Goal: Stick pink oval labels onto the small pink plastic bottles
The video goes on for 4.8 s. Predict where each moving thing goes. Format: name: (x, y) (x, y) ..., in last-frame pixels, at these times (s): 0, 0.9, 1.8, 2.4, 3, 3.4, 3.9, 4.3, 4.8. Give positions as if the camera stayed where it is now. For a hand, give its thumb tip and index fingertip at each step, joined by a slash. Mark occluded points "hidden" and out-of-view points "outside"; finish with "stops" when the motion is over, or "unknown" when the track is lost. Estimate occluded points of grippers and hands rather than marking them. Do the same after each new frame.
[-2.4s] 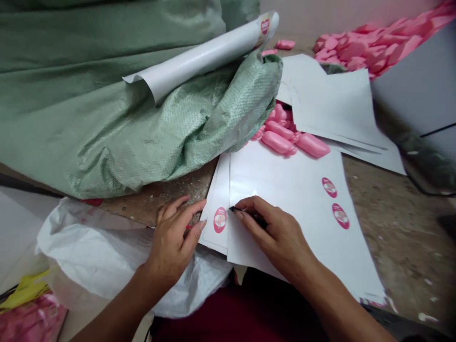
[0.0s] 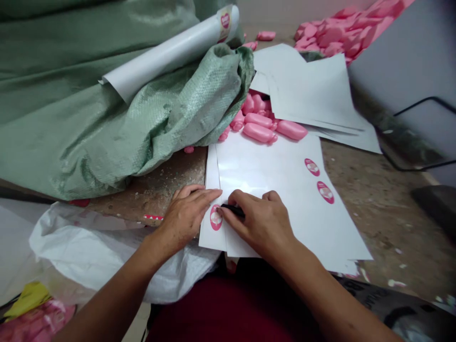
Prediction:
black tweezers: (233, 209) hidden hidden hidden hidden (328, 242) (356, 226) (323, 274) (297, 309)
small pink plastic bottle: (259, 134) (254, 140) (255, 244) (257, 243) (256, 242) (258, 238) (222, 230) (215, 224) (222, 227)
pink oval label: (216, 218) (289, 260) (261, 256) (261, 254) (259, 251) (260, 242) (222, 233) (217, 231) (224, 230)
left hand: (208, 206)/(221, 194) (264, 139)/(274, 136) (276, 218)/(287, 225) (279, 219)/(291, 225) (296, 239)/(289, 226) (316, 274)/(289, 224) (233, 231)/(239, 219) (219, 222)/(236, 210) (222, 227)/(247, 231)
right hand: (226, 204)/(230, 207) (391, 259)/(358, 264) (303, 253)/(295, 256) (304, 253)/(303, 264) (301, 249)/(300, 259) (310, 237)/(307, 241) (360, 227)/(345, 232) (310, 274)/(295, 261) (288, 306)/(266, 289)

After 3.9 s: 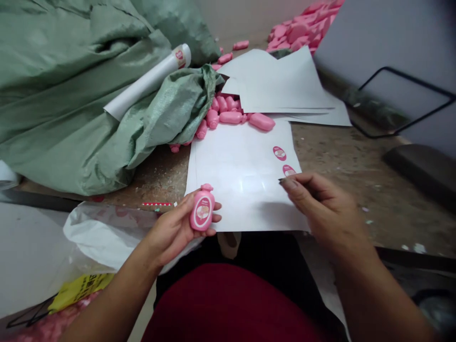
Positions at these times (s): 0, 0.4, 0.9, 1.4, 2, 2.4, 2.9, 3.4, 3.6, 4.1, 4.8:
black tweezers: (284, 181) (247, 211) (227, 235) (216, 236) (225, 227) (236, 230) (240, 230) (242, 233) (252, 244) (262, 227) (264, 217)
small pink plastic bottle: (202, 209) (194, 207) (199, 211) (202, 214) (210, 208) (213, 209) (219, 214) (216, 209) (209, 201) (205, 201) (205, 207)
pink oval label: (202, 211) (196, 210) (200, 210) (205, 212) (212, 207) (215, 209) (221, 213) (221, 210) (213, 222) (234, 204) (233, 224)
left hand: (195, 197)/(205, 193) (184, 192)/(200, 185) (190, 197)/(205, 196) (195, 199)/(208, 199) (202, 195)/(213, 194) (207, 196)/(217, 195) (213, 198)/(223, 192) (210, 195)/(218, 186) (202, 189)/(210, 180) (226, 204)/(210, 185) (233, 210)/(215, 187)
right hand: (280, 180)/(283, 190) (237, 212)/(232, 209) (220, 233)/(210, 227) (222, 235)/(215, 231) (226, 225)/(210, 224) (230, 228)/(217, 222) (229, 225)/(225, 233) (238, 226)/(224, 232) (236, 227)/(222, 228) (247, 219)/(235, 220) (236, 216)/(240, 221)

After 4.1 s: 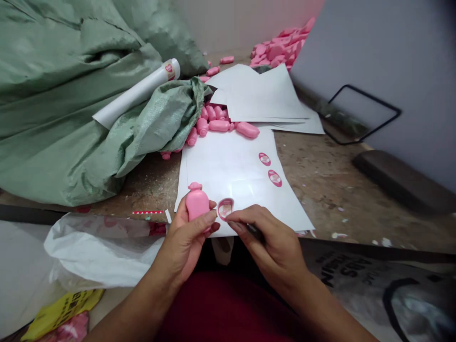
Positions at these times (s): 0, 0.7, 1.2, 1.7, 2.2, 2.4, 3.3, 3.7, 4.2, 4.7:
black tweezers: (253, 230) (254, 220) (253, 214) (245, 214) (242, 213) (242, 212) (240, 211) (239, 211) (237, 206) (237, 206)
small pink plastic bottle: (197, 206) (198, 212) (213, 219) (215, 219) (213, 218) (213, 217) (213, 217) (212, 218) (211, 214) (211, 213)
pink oval label: (226, 209) (225, 228) (227, 224) (221, 223) (219, 223) (219, 222) (218, 221) (216, 220) stops
left hand: (218, 209)/(203, 190) (225, 214)/(208, 193) (203, 194)/(220, 197) (203, 198)/(220, 196) (204, 197)/(218, 195) (204, 197)/(217, 196) (205, 196)/(217, 195) (204, 199)/(217, 195) (215, 207)/(218, 194) (225, 217)/(215, 191)
right hand: (239, 223)/(227, 225) (228, 221)/(232, 226) (227, 214)/(232, 229) (222, 214)/(226, 227) (220, 212)/(224, 225) (219, 210)/(222, 224) (218, 211)/(221, 223) (217, 209)/(221, 223) (216, 207)/(220, 218) (218, 207)/(226, 219)

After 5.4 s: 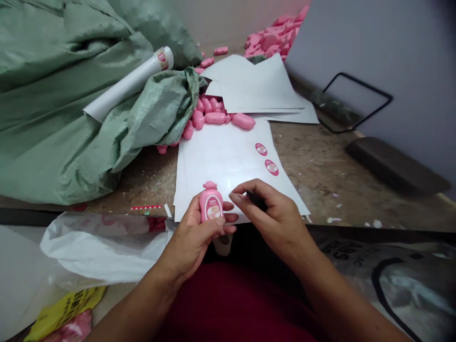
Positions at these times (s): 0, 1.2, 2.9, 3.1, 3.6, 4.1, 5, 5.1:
black tweezers: (255, 199) (303, 160) (292, 155) (289, 161) (276, 167) (266, 163) (262, 162) (262, 164)
pink oval label: (271, 167) (271, 167) (271, 167) (271, 167) (271, 167) (271, 167) (271, 167) (255, 163)
white label backing sheet: (232, 166) (237, 171) (226, 169) (229, 168) (214, 167) stops
left hand: (229, 216)/(217, 191) (161, 214)/(159, 201) (203, 111)/(201, 111) (209, 138)/(209, 130) (249, 188)/(253, 174) (253, 193)/(252, 169) (253, 194)/(251, 167) (253, 194)/(249, 162)
right hand: (234, 195)/(232, 199) (299, 159)/(291, 158) (292, 153)/(282, 156) (286, 159)/(275, 159) (280, 166)/(267, 165) (264, 161)/(260, 164) (258, 160)/(258, 165) (255, 161)/(259, 164)

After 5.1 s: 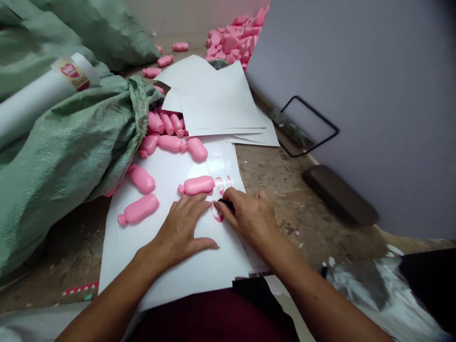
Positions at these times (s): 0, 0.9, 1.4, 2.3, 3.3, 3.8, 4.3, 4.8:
black tweezers: (227, 203) (231, 207) hidden hidden hidden hidden (236, 255) (231, 242)
pink oval label: (217, 212) (221, 227) (272, 270) outside outside outside (197, 337) outside
small pink plastic bottle: (197, 185) (197, 185) (203, 185) (191, 264) (194, 265) (195, 257) (196, 252) (195, 263)
left hand: (219, 248)/(213, 205) (213, 244)/(208, 212) (201, 193)/(210, 182) (175, 249)/(198, 236) (163, 256)/(197, 232) (193, 260)/(196, 226) (218, 288)/(198, 225) (214, 296)/(204, 242)
right hand: (219, 200)/(223, 202) (219, 206)/(227, 209) (252, 219)/(258, 224) (218, 268)/(226, 268) (208, 267)/(210, 263) (207, 262)/(211, 260) (212, 251)/(213, 249) (205, 246)/(211, 225)

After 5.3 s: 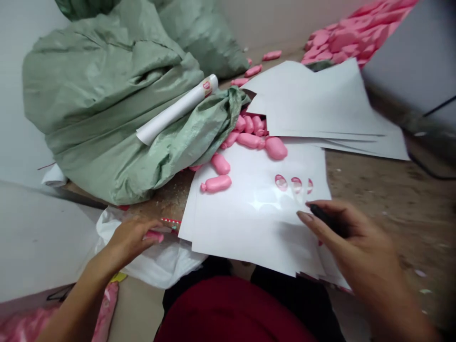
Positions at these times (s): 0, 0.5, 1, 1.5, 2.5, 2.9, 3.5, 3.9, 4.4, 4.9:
black tweezers: (325, 218) (321, 190) (303, 177) (298, 177) (298, 177) (298, 175) (301, 175) (302, 176) hidden hidden
pink oval label: hidden (286, 180) (286, 180) (286, 180) (286, 180) (286, 180) (286, 180) (286, 180) (323, 185) (269, 237)
small pink plastic bottle: (217, 184) (228, 175) (274, 204) (283, 204) (284, 205) (283, 204) (280, 204) (280, 205) (276, 181) (260, 224)
left hand: (162, 233)/(164, 232) (231, 177)/(238, 166) (273, 204)/(270, 207) (282, 209)/(284, 206) (284, 209)/(282, 206) (284, 209)/(284, 208) (279, 212)/(279, 205) (279, 214)/(281, 204) (290, 191)/(281, 184) (255, 198)/(267, 204)
right hand: (303, 212)/(311, 208) (317, 188)/(307, 187) (301, 176)/(295, 177) (295, 176)/(291, 178) (296, 177)/(293, 179) (295, 174)/(291, 177) (313, 168)/(316, 179) (291, 175)/(298, 177) (342, 177)/(344, 190) (280, 226)/(278, 230)

